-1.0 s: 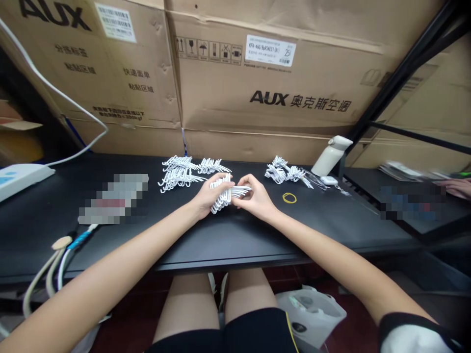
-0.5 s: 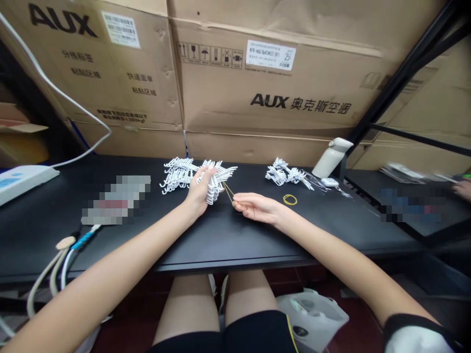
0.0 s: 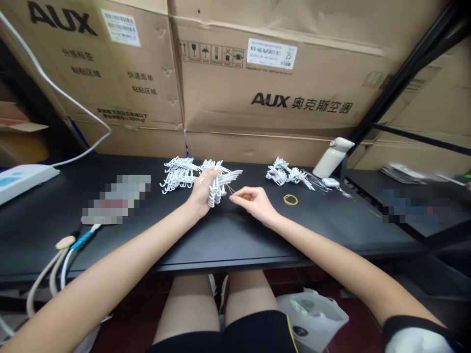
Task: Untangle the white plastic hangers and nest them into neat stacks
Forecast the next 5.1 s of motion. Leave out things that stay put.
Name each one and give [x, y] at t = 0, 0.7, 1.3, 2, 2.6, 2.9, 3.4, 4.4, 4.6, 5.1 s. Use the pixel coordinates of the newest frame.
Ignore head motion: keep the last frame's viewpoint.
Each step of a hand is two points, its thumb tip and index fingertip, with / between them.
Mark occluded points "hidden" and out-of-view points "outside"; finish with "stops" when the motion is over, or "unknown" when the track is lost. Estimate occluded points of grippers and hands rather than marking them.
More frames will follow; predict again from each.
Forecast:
bundle of white plastic hangers: [219, 185] [220, 188] [222, 194] [225, 195] [236, 196] [238, 198] [237, 196] [242, 205] stops
left hand: [222, 172]/[218, 173] [222, 173]/[223, 174] [231, 184]/[236, 171] [232, 190]/[240, 178] [245, 200]/[243, 186] [247, 210]/[242, 193] [245, 209]/[242, 195] [249, 220]/[248, 218] [247, 221]/[243, 221] [246, 222]/[249, 203]
right hand: [231, 197]/[231, 200] [231, 210]/[219, 204] [233, 212]/[222, 190] [252, 178]/[242, 175] [256, 171]/[250, 176] [254, 171]/[247, 178] [253, 175]/[245, 179] [235, 205]/[239, 198] [230, 212]/[235, 201] [241, 214]/[239, 206]

